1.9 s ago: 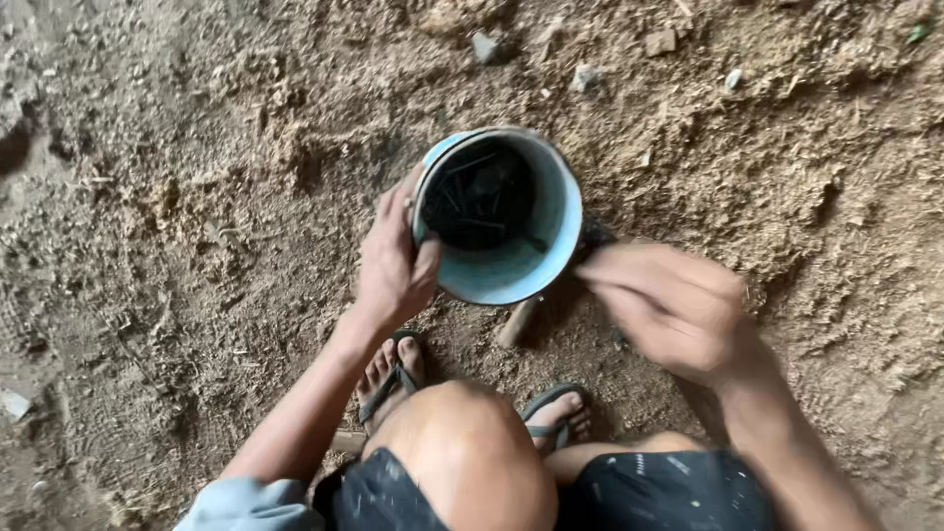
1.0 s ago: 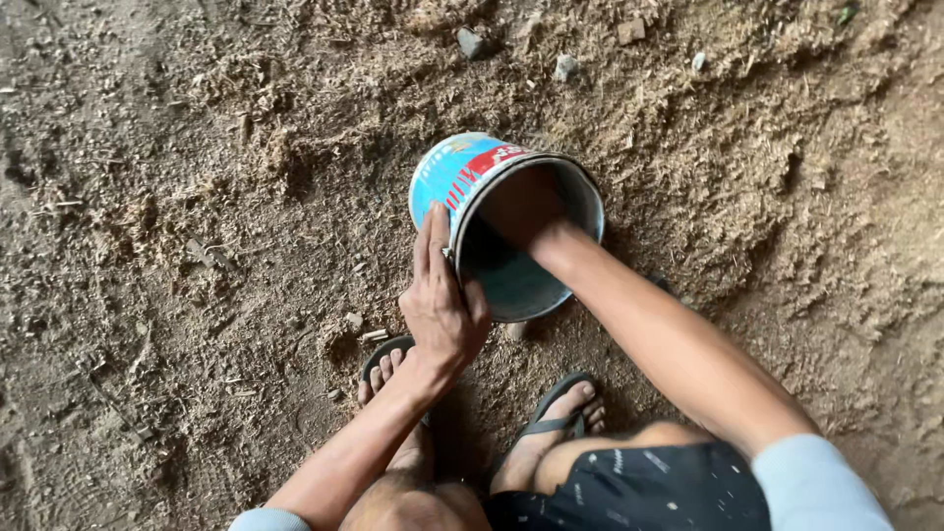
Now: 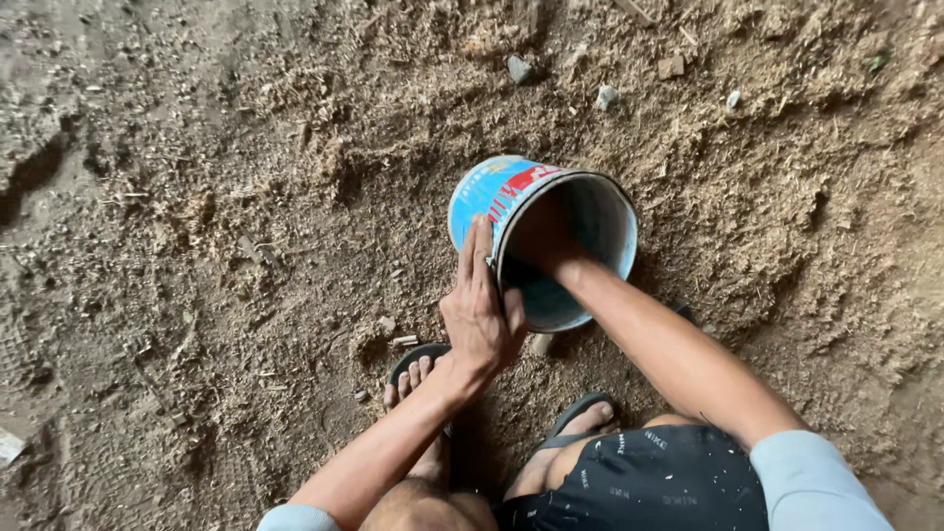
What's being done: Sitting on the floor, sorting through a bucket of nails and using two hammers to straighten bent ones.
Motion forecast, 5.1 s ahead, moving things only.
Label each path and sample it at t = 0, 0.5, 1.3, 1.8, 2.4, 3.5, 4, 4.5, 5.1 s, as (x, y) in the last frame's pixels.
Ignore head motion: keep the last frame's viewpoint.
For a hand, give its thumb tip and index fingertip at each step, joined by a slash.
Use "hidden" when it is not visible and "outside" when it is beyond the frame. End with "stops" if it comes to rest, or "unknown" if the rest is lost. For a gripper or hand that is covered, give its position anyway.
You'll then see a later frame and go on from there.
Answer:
handful of small nails: hidden hidden (543, 216) (564, 230) (572, 241) (541, 270) hidden hidden hidden
left hand: (508, 292)/(488, 216) (502, 290)/(482, 215) (418, 222)/(410, 176) (497, 196)/(584, 171) (512, 211)/(591, 187) (534, 278)/(554, 260) (511, 283)/(518, 265) (484, 307)/(490, 324) (411, 276)/(422, 265)
right hand: (527, 225)/(535, 232) (500, 208)/(510, 188) (559, 223)/(554, 235) (572, 244)/(573, 256) (597, 235)/(589, 242) (565, 287)/(561, 288) (556, 290)/(543, 285) (514, 334)/(520, 313) (464, 185)/(469, 197)

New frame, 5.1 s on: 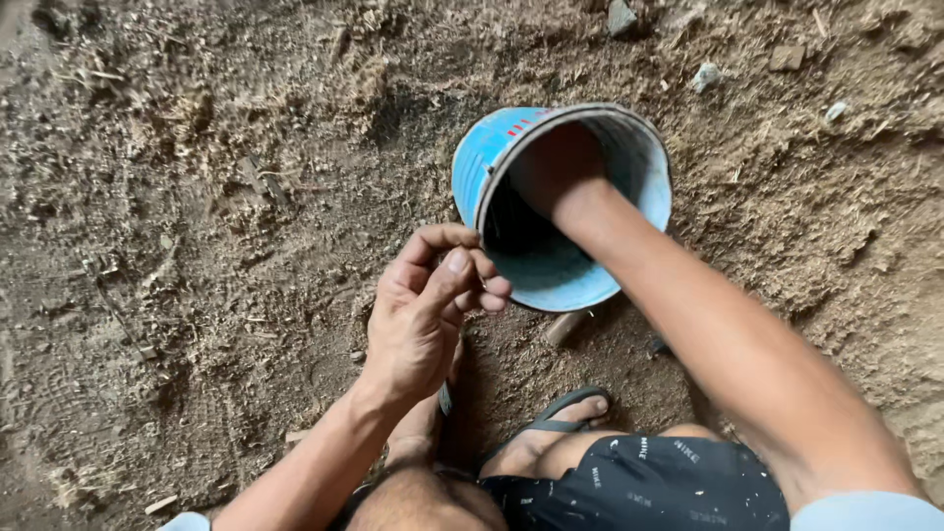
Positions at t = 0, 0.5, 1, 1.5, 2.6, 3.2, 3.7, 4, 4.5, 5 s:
handful of small nails: hidden (459, 249) (448, 263) (612, 245) (402, 307) (434, 273) (432, 274) (440, 282) hidden hidden
small cluster of nails with debris: hidden hidden hidden hidden hidden hidden hidden hidden (590, 209) (669, 268)
left hand: (463, 256)/(473, 241) (364, 223)/(483, 220) (401, 241)/(466, 226) (566, 197)/(661, 186) (371, 279)/(413, 260) (335, 227)/(477, 197) (343, 224)/(485, 194) (370, 235)/(486, 210) (473, 238)/(506, 216) (624, 234)/(641, 194)
right hand: (510, 138)/(511, 152) (511, 157)/(523, 161) (560, 178)/(571, 192) (634, 262)/(624, 249) (583, 186)/(573, 197) (536, 150)/(542, 137) (540, 154)/(541, 143) (511, 153)/(516, 150) (591, 216)/(599, 232) (690, 269)/(659, 264)

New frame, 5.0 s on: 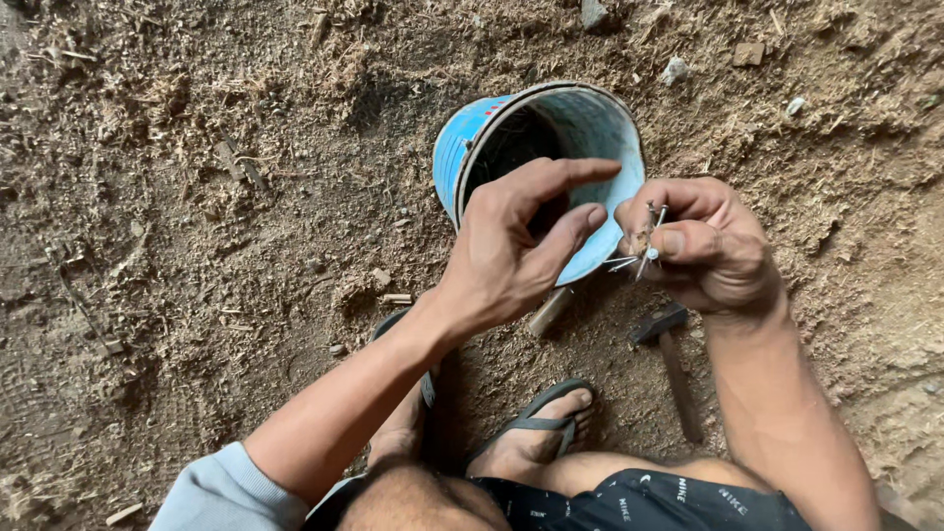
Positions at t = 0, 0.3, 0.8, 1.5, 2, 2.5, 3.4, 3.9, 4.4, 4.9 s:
small cluster of nails with debris: (643, 243) (619, 218) (592, 225) (589, 201) (594, 199) (593, 202) (601, 207) (583, 213) hidden hidden
left hand: (599, 209)/(614, 169) (584, 227)/(596, 204) (591, 201)/(592, 205) (566, 178)/(573, 192) (543, 162)/(574, 173) (544, 172)/(589, 172) (517, 156)/(594, 158) (530, 166)/(596, 161) (513, 152)/(587, 150) (523, 155)/(585, 153)
right hand: (662, 242)/(634, 241) (630, 218)/(610, 210) (596, 232)/(587, 228) (600, 208)/(587, 206) (610, 207)/(593, 196) (596, 210)/(599, 205) (627, 210)/(599, 194) (645, 209)/(603, 177) (592, 222)/(575, 217) (576, 223)/(569, 221)

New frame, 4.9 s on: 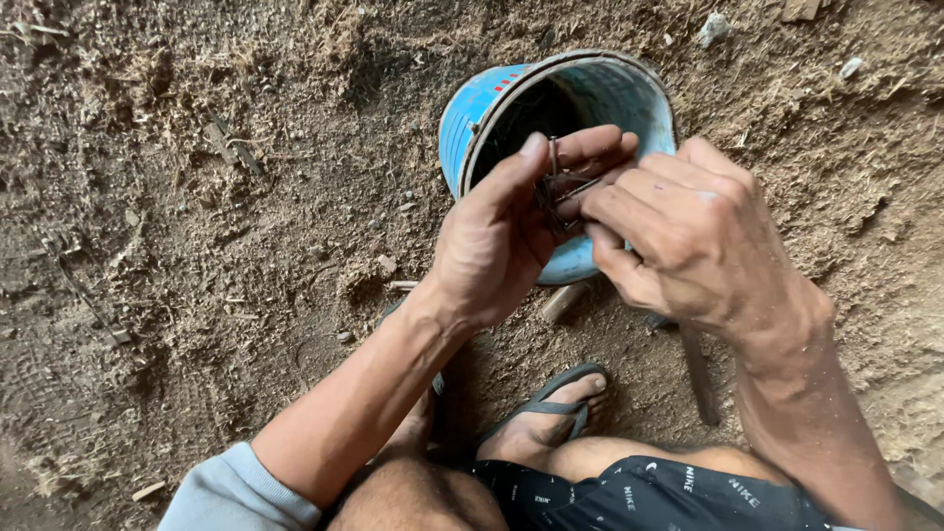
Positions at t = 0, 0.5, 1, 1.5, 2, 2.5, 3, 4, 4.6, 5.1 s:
handful of small nails: (558, 195) (550, 187) (552, 188) (542, 220) (565, 211) (591, 201) (587, 206) (579, 215) (583, 215) (585, 236)
left hand: (540, 143)/(611, 139) (539, 143)/(602, 129) (535, 143)/(598, 122) (523, 157)/(581, 167) (571, 176)/(634, 148) (695, 303)/(725, 252) (668, 235)/(712, 161) (571, 138)/(662, 88) (569, 142)/(663, 83) (587, 161)/(670, 107)
right hand: (598, 217)/(590, 215) (606, 203)/(608, 208) (587, 196)/(608, 196) (640, 194)/(639, 143) (682, 157)/(592, 145) (647, 155)/(567, 159) (648, 155)/(601, 137) (734, 202)/(728, 184) (613, 235)/(623, 240) (612, 233)/(608, 203)

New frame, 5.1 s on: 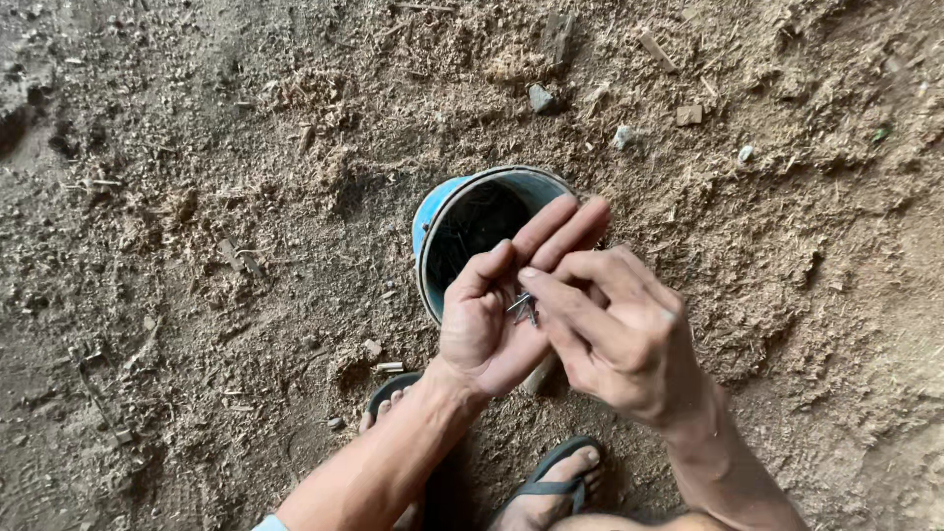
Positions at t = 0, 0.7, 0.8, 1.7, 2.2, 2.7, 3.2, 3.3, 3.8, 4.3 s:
handful of small nails: (521, 304) hidden hidden (359, 335) (379, 299) (383, 299) hidden hidden hidden hidden
small cluster of mixed nails: hidden hidden hidden hidden hidden hidden (529, 240) (539, 251) (565, 268) (562, 256)
left hand: (510, 246)/(570, 202) (417, 285)/(451, 278) (357, 303)/(377, 289) (340, 297)/(360, 295) (304, 265)/(389, 246) (354, 267)/(391, 263) (437, 279)/(449, 249) (470, 280)/(480, 242) (536, 269)/(560, 252) (517, 266)/(511, 272)
right hand: (542, 300)/(530, 276) (584, 227)/(574, 222) (523, 232)/(517, 233) (446, 227)/(470, 230) (451, 235)/(461, 241) (451, 237)/(460, 236) (526, 260)/(524, 264) (539, 271)/(538, 274) (579, 291)/(560, 281) (575, 277)/(558, 270)

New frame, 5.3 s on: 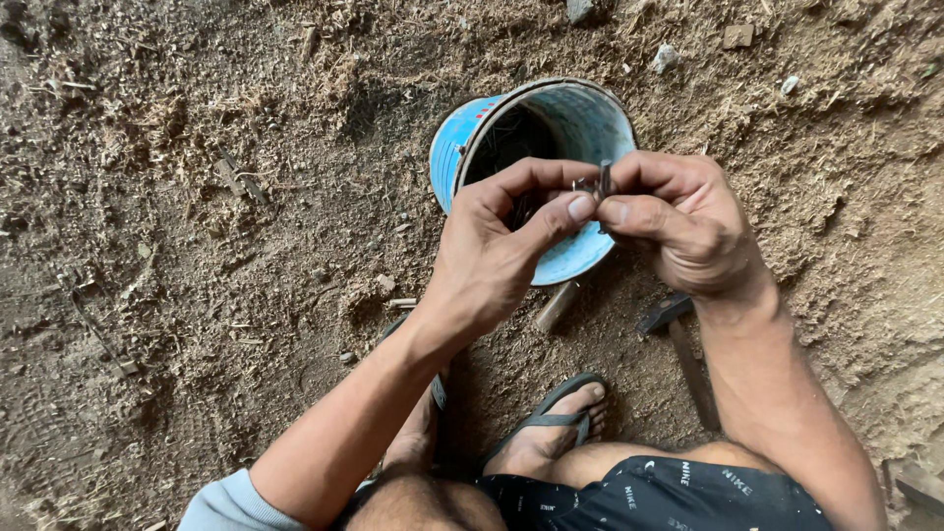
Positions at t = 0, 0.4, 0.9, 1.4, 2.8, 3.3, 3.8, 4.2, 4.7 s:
handful of small nails: hidden hidden hidden hidden hidden (565, 244) (601, 262) (617, 285) hidden
single thin nail: hidden hidden hidden hidden hidden (651, 243) (671, 269) (680, 277) (716, 309)
left hand: (586, 201)/(592, 173) (582, 195)/(587, 200) (558, 200)/(565, 203) (536, 193)/(545, 194) (553, 183)/(566, 160) (559, 190)/(601, 191) (550, 172)/(678, 199) (629, 228)/(687, 259) (679, 321)/(680, 300)
right hand: (609, 214)/(602, 215) (607, 214)/(607, 219) (615, 204)/(592, 211) (599, 219)/(601, 225) (588, 212)/(595, 214) (664, 235)/(664, 224) (693, 244)/(678, 235) (696, 260)/(698, 249) (735, 301)/(735, 304)

